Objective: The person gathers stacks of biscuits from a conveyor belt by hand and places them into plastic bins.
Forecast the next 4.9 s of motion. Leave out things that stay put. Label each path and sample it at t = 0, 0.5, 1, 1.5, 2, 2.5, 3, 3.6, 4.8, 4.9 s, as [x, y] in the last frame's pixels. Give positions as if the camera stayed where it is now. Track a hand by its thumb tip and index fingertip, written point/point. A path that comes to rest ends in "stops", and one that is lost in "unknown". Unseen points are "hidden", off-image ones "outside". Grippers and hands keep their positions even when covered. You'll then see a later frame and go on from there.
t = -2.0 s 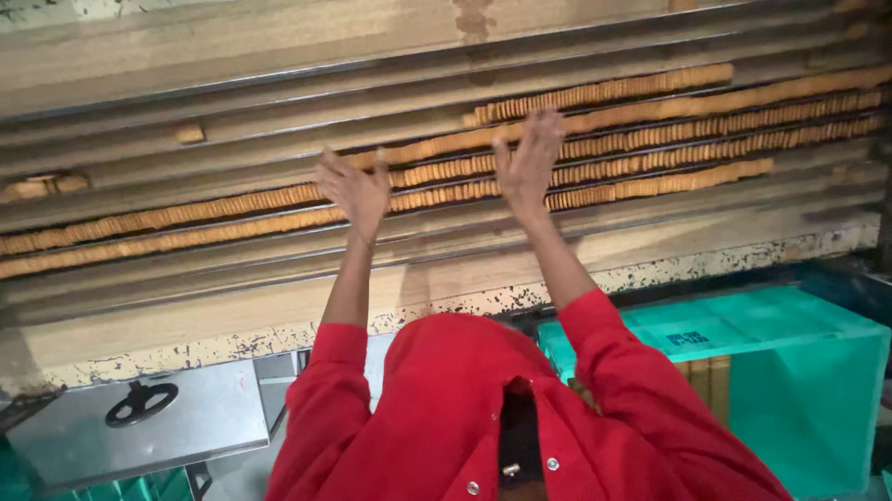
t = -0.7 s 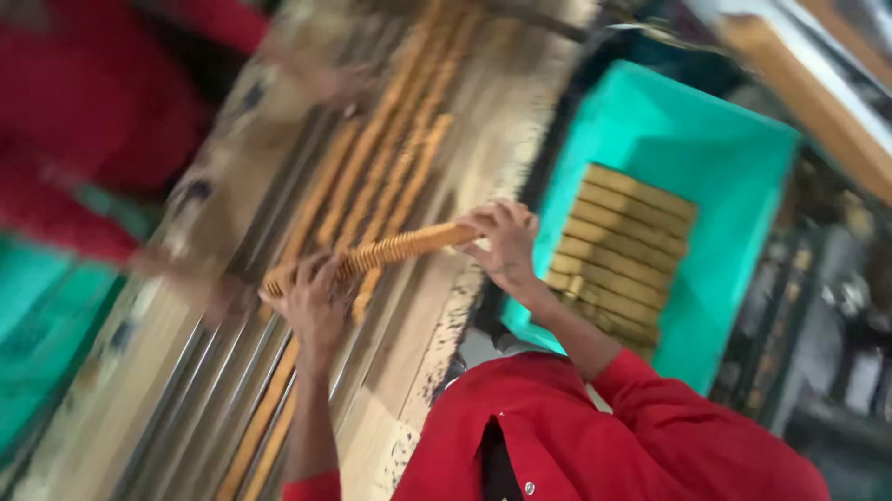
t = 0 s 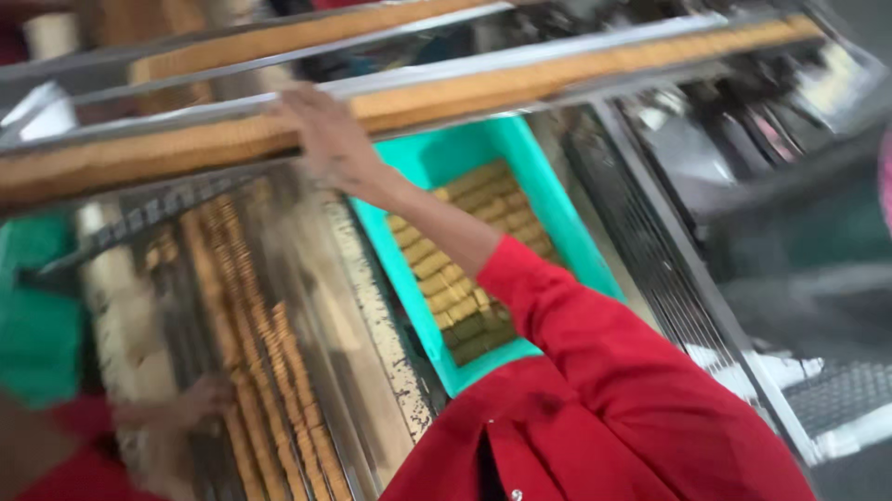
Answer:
long stack of golden biscuits: [132, 153] [181, 148] [226, 147] [233, 141] [278, 133] [302, 129] [464, 156] stops
short stack of golden biscuits: [453, 186] [453, 186] [453, 186] [453, 186] [453, 186] [453, 186] [453, 186] [455, 206] hidden hidden
right hand: [300, 142]/[271, 103] [325, 118]/[299, 90] [398, 93]/[394, 82] [411, 104]/[405, 87] [449, 108]/[445, 81] [482, 124]/[477, 96] [498, 246]/[499, 221] [469, 180]/[473, 164] [471, 166]/[475, 148] [470, 168]/[473, 150]

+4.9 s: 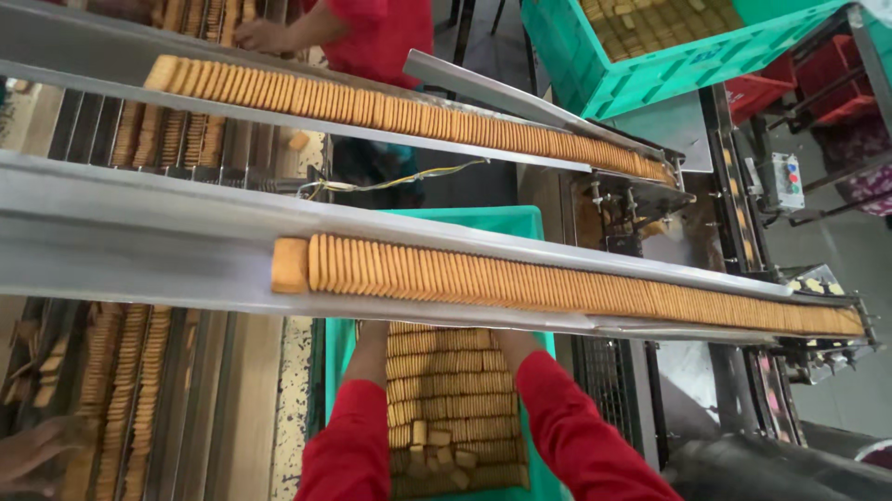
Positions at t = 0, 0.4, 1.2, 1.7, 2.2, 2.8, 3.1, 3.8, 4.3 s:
short stack of golden biscuits: hidden hidden [446, 321] [360, 443] [152, 328] [258, 284] [288, 298] [399, 284] [427, 275]
left hand: [406, 282]/[387, 266] [406, 284]/[390, 268] [410, 296]/[401, 280] [297, 459]/[301, 439] [12, 336]/outside [74, 258]/[46, 218] [103, 267]/[85, 224] [265, 297]/[252, 250] [311, 308]/[300, 255]
right hand: [471, 291]/[484, 271] [472, 291]/[484, 270] [471, 281]/[483, 260] [410, 444]/[421, 415] [324, 342]/[302, 325] [461, 302]/[444, 306] [485, 313]/[474, 320] [556, 275]/[567, 253] [570, 269]/[580, 245]

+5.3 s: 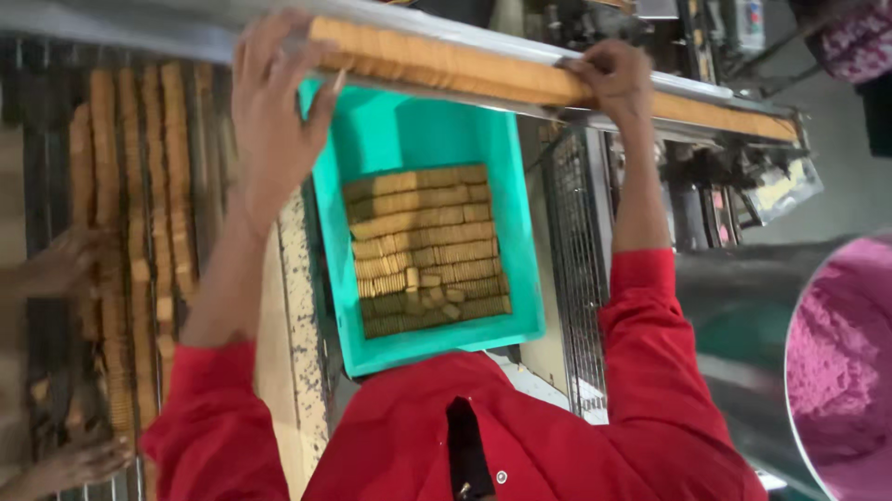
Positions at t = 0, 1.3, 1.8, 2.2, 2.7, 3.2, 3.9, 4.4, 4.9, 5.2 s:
long stack of golden biscuits: hidden outside outside outside outside outside [307, 84] [387, 53] hidden hidden
left hand: [331, 90]/[324, 62] outside outside outside outside outside [162, 116]/[127, 65] [147, 83]/[145, 52] [241, 382]/[240, 371] outside
right hand: [577, 62]/[585, 56] outside outside outside [201, 495]/outside outside [413, 127]/[426, 92] [580, 68]/[567, 59] [386, 220]/[378, 226] [219, 400]/[209, 410]

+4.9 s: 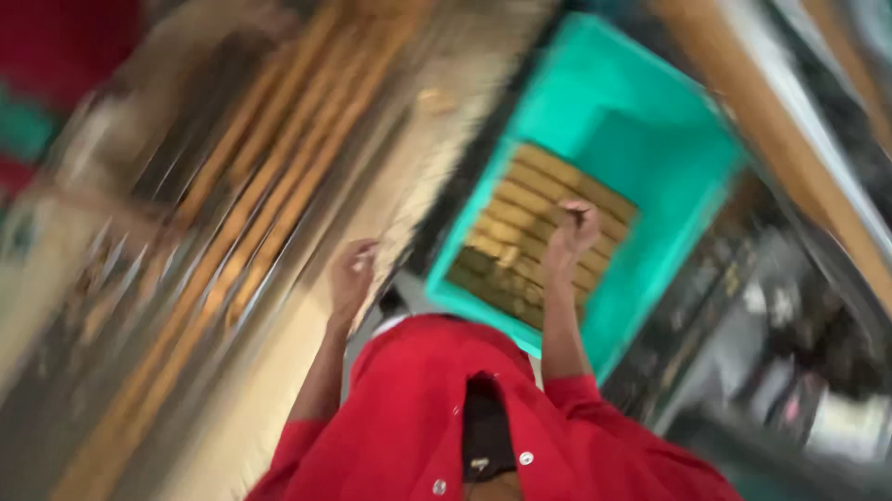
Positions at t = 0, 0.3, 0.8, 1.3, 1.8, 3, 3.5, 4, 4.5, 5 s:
long stack of golden biscuits: hidden [272, 235] [272, 235] [265, 246] [287, 202] [527, 38] outside [694, 50] hidden hidden
left hand: [365, 246]/[368, 237] [260, 339]/[256, 333] [246, 303]/[222, 322] [264, 291]/[224, 313] [258, 276]/[229, 264] [432, 30]/outside outside outside [507, 250]/[508, 238] [511, 274]/[510, 264]
right hand: [580, 211]/[570, 211] [340, 246]/[329, 248] [286, 267]/[275, 271] [297, 226]/[290, 217] [316, 135]/[323, 125] [609, 124]/[652, 105] [776, 122]/[802, 77] [815, 180]/[815, 163] [532, 281]/[538, 276] [538, 272]/[541, 251]

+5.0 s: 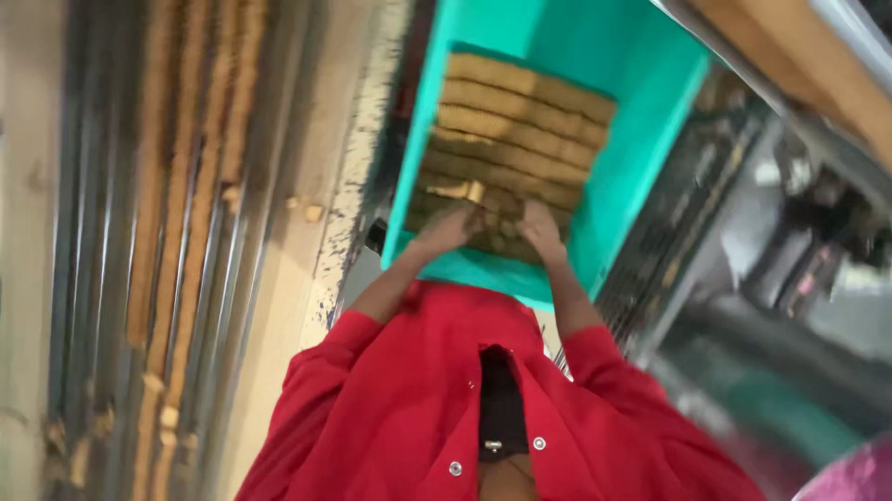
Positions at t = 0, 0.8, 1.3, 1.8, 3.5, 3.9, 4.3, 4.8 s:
long stack of golden biscuits: hidden [243, 125] [217, 130] [201, 243] outside outside outside outside
left hand: [480, 225]/[479, 213] [240, 215]/[224, 238] [245, 212]/[202, 221] [218, 320]/[182, 323] outside outside outside outside
right hand: [508, 217]/[508, 193] [242, 174]/[234, 167] [200, 56]/outside [217, 170]/[202, 150] outside outside [771, 1]/outside [808, 119]/[818, 93]

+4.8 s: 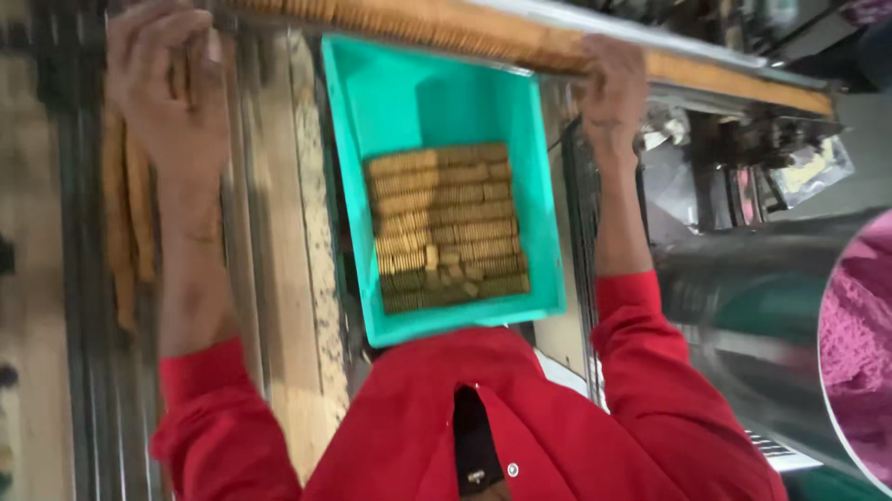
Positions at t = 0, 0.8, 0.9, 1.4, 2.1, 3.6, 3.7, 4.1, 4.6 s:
long stack of golden biscuits: hidden [150, 265] [150, 265] [131, 254] [143, 437] [106, 135] outside outside outside
left hand: [206, 50]/[205, 31] [238, 422]/[230, 418] [235, 413]/[226, 409] [224, 296]/[188, 310] [230, 471]/[194, 494] [101, 163]/[78, 122] [74, 33]/outside outside unknown
right hand: [593, 69]/[583, 51] [247, 302]/[236, 306] [233, 308]/[221, 311] [167, 193]/[149, 156] [207, 320]/[184, 314] [320, 132]/[313, 96] [320, 50]/[326, 2] [455, 22]/outside [526, 38]/[507, 16]

